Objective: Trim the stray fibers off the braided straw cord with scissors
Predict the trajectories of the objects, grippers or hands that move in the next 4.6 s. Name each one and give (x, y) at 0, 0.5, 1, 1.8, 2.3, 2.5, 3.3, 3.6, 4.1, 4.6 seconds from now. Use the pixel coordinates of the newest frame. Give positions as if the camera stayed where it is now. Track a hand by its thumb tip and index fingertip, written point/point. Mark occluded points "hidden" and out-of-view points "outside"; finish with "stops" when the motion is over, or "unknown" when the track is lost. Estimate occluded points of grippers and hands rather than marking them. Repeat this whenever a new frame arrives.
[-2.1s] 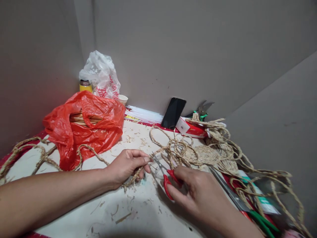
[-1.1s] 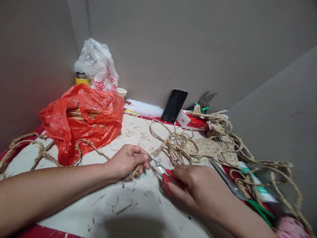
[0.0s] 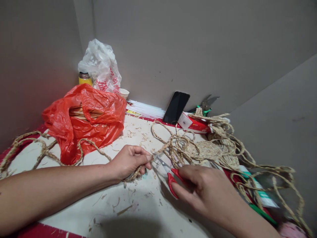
small red-handled scissors: (169, 172) (167, 172) (177, 155) (199, 149) (198, 149) (200, 148) (186, 162) (169, 168) (166, 170) (170, 175)
braided straw cord: (150, 159) (150, 159) (154, 162) (160, 167) (166, 172) (167, 167) (153, 154) (152, 154) (151, 156) (152, 158)
left hand: (156, 157)/(151, 161) (154, 158)/(152, 160) (159, 162)/(156, 164) (155, 178)/(159, 169) (164, 173)/(166, 183) (162, 173)/(166, 179) (156, 159)/(152, 157) (155, 157)/(151, 155) (155, 159)/(150, 158) (154, 162)/(150, 162)
right hand: (174, 180)/(188, 191) (173, 179)/(185, 194) (169, 161)/(171, 174) (188, 152)/(190, 165) (189, 150)/(192, 162) (191, 150)/(193, 161) (185, 167)/(193, 177) (175, 178)/(182, 181) (171, 180)/(184, 188) (173, 184)/(191, 196)

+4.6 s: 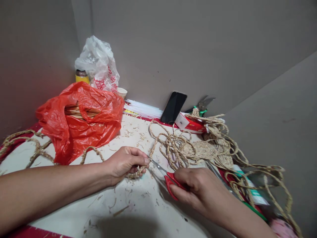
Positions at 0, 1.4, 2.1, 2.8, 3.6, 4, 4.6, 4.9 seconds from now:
small red-handled scissors: (166, 175) (168, 168) (170, 165) (169, 166) (175, 155) (180, 153) (165, 161) (163, 160)
braided straw cord: (149, 158) (148, 156) (148, 155) (149, 156) (160, 171) (157, 170) (150, 149) (150, 151)
left hand: (151, 162)/(147, 162) (151, 160)/(149, 155) (151, 160)/(149, 153) (149, 157)/(150, 151) (162, 179)/(156, 168) (160, 178)/(166, 170) (151, 151)/(151, 149) (150, 152)/(151, 150)
right hand: (169, 184)/(186, 196) (173, 178)/(188, 187) (171, 171)/(187, 185) (171, 174)/(184, 185) (169, 161)/(171, 173) (171, 158)/(174, 171) (166, 169)/(175, 176) (164, 168)/(174, 176)

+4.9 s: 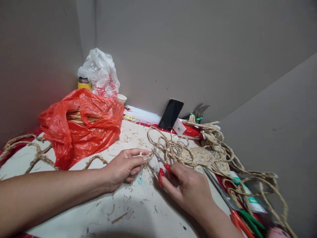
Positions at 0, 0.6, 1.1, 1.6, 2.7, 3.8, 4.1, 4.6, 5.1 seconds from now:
left hand: (149, 157)/(150, 156) (145, 152)/(144, 156) (145, 155)/(148, 156) (147, 157)/(149, 157) (144, 158)/(151, 155) stops
right hand: (163, 174)/(172, 182) (162, 174)/(170, 178) (160, 173)/(168, 176) (161, 175)/(170, 186) (165, 170)/(171, 180) (165, 172)/(172, 182) (160, 176)/(169, 182) (162, 174)/(172, 182) (164, 172)/(174, 183)

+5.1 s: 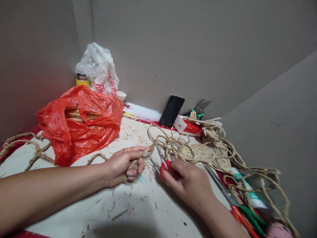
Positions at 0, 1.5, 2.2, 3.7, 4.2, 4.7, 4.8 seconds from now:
small red-handled scissors: (164, 163) (156, 167) (157, 166) (161, 165) (158, 166) (159, 166) (160, 164)
left hand: (144, 155)/(150, 150) (144, 157)/(151, 154) (144, 157)/(145, 155) (149, 157)/(146, 151) (149, 158)/(146, 154) (146, 157)/(149, 154) (147, 157)/(149, 153)
right hand: (164, 169)/(174, 179) (159, 174)/(166, 176) (160, 174)/(167, 177) (164, 173)/(175, 183) (161, 174)/(170, 181) stops

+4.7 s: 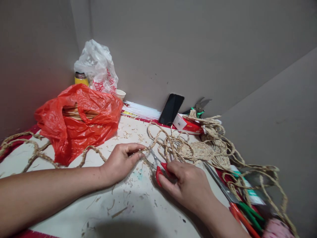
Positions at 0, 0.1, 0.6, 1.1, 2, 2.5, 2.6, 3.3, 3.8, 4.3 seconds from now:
small red-handled scissors: (158, 164) (159, 163) (154, 172) (158, 165) (158, 171) (160, 165) (160, 164) (156, 166) (157, 166) (156, 170)
left hand: (146, 156)/(148, 152) (146, 155)/(149, 151) (144, 161)/(146, 141) (147, 155)/(148, 156) (147, 159)/(146, 162) (145, 155)/(144, 149) (144, 154)/(143, 149) (148, 153)/(141, 160) (149, 157)/(147, 163) (146, 158)/(143, 164)
right hand: (161, 172)/(171, 181) (162, 170)/(171, 180) (159, 181)/(169, 187) (162, 173)/(172, 184) (163, 180)/(178, 191) (163, 174)/(176, 188) (164, 173)/(177, 187) (159, 175)/(170, 184) (161, 175)/(170, 181) (159, 178)/(169, 186)

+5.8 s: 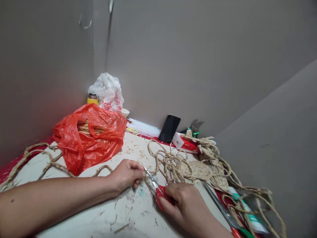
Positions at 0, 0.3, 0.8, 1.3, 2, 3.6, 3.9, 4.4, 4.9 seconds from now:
small red-handled scissors: (156, 186) (155, 187) (156, 185) (156, 186) (167, 178) outside outside (312, 116) (222, 133)
braided straw cord: (145, 173) (145, 176) (145, 176) (146, 177) (149, 167) (184, 114) (193, 91) (179, 22) (135, 178)
left hand: (149, 175)/(146, 175) (149, 179)/(144, 176) (145, 176)/(144, 174) (145, 179)/(144, 172) (146, 169)/(145, 168) (125, 112)/(120, 117) (117, 41)/(102, 57) unknown
right hand: (162, 195)/(171, 207) (164, 197)/(173, 208) (168, 197)/(176, 208) (165, 197)/(174, 206) (163, 176)/(165, 189) outside/(296, 114) outside/(307, 123) outside/(274, 106) (226, 134)/(193, 127)

